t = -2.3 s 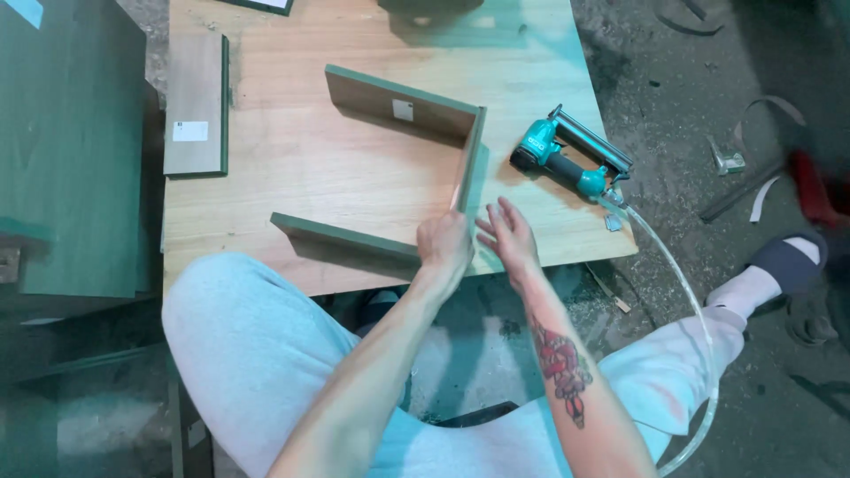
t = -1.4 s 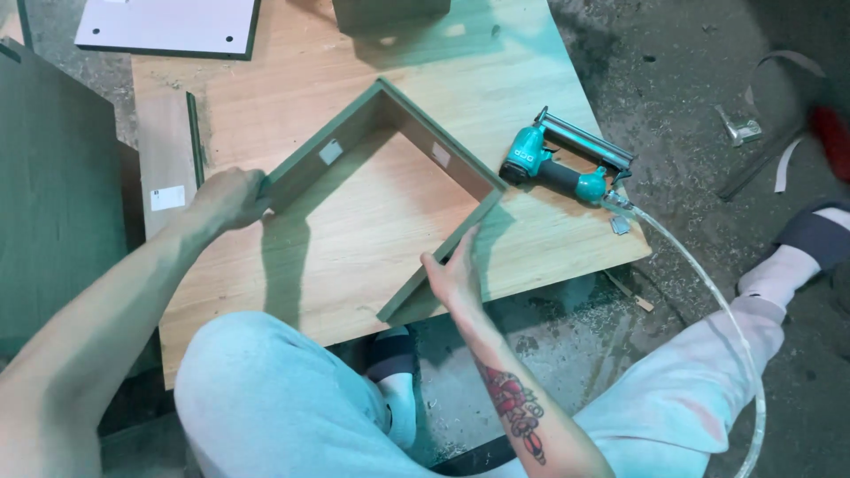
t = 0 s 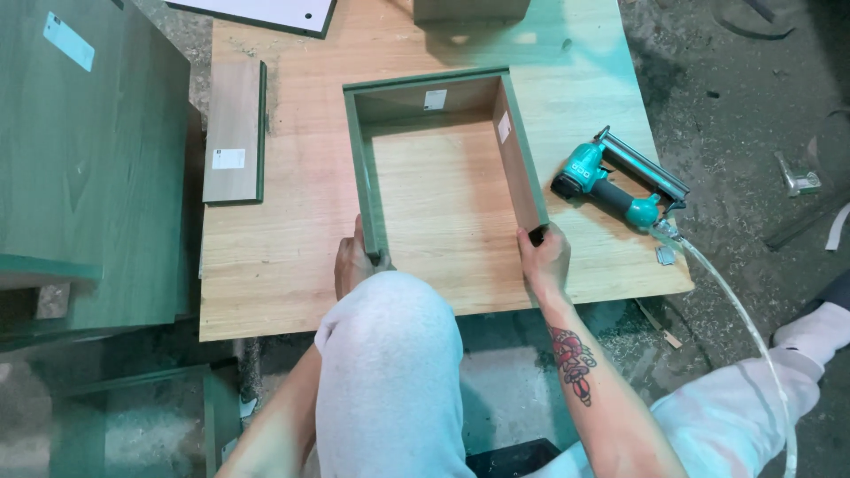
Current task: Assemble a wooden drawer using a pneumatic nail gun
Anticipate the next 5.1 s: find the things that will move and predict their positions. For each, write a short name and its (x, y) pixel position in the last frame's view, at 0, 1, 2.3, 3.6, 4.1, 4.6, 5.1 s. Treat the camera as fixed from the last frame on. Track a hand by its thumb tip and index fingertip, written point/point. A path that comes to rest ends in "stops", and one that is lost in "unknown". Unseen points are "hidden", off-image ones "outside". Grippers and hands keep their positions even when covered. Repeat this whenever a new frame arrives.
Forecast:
three-sided wooden drawer frame: (429, 101) (496, 88) (574, 85) (389, 122) (402, 121) stops
left hand: (396, 260)/(364, 210) (554, 230)/(581, 216) (600, 89)/(554, 28) (328, 142)/(316, 132) (334, 138)/(317, 130) (334, 147)/(314, 129) (335, 146)/(315, 123)
right hand: (519, 230)/(531, 232) (555, 271)/(544, 272) (564, 242)/(540, 224) (487, 194)/(515, 172) (478, 153)/(485, 136) (481, 151)/(493, 123) (482, 150)/(497, 122)

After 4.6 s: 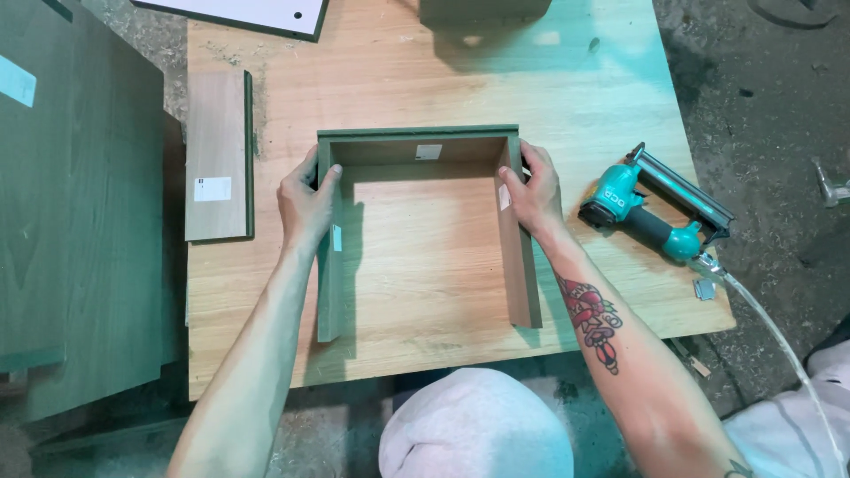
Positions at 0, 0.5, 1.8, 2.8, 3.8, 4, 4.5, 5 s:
grooved wooden panel with white label: (219, 155) (219, 155) (215, 169) (277, 242) (480, 352) (477, 328) (444, 331) (461, 330)
left hand: (338, 167)/(316, 145) (339, 167)/(316, 140) (261, 227)/(187, 192) (323, 268)/(238, 230) (418, 358)/(414, 350) (419, 343)/(411, 335) (392, 340)/(399, 333) (450, 329)/(460, 310)
right hand: (501, 172)/(515, 140) (502, 171)/(519, 138) (547, 410)/(559, 372) outside/(554, 477) (542, 349)/(578, 318) (549, 345)/(582, 317) (523, 330)/(551, 296) (526, 314)/(539, 289)

